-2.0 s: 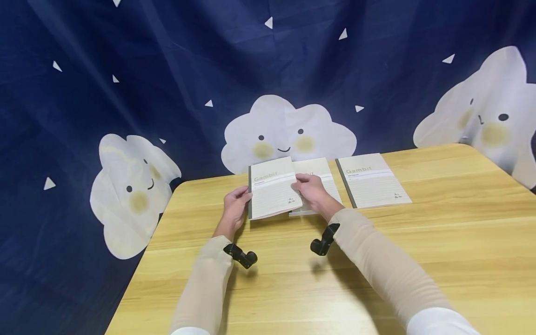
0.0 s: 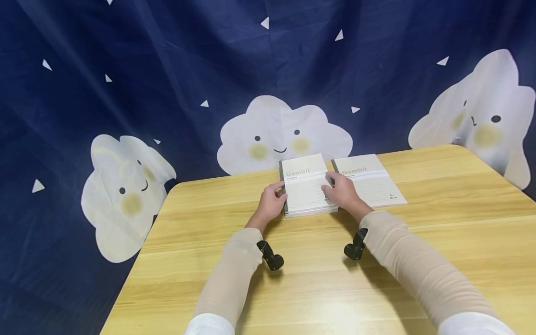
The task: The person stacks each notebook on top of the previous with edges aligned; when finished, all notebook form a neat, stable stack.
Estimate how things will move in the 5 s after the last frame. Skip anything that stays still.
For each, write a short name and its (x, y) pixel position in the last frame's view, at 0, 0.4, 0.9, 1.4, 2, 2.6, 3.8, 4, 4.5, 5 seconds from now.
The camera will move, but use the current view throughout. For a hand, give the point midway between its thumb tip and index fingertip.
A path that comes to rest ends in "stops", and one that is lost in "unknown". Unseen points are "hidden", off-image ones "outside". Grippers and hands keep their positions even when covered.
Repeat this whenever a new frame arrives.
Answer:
left hand: (285, 188) (285, 190) (286, 190) (290, 186) (320, 176) (349, 175) (354, 178) (354, 177) (354, 176) (350, 176)
right hand: (325, 179) (325, 181) (325, 182) (330, 179) (349, 174) (372, 171) (393, 175) (394, 176) unknown

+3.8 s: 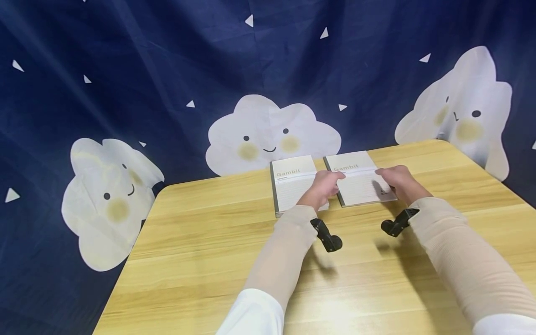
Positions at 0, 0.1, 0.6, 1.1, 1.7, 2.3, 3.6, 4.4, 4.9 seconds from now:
white Gambit notebook: (358, 178) (359, 178) (359, 177) (359, 176) (360, 175) (360, 174) (344, 169) (315, 170) (301, 175)
left hand: (342, 175) (343, 175) (343, 174) (339, 174) (335, 174) (337, 175) (317, 175) (291, 181) (278, 186)

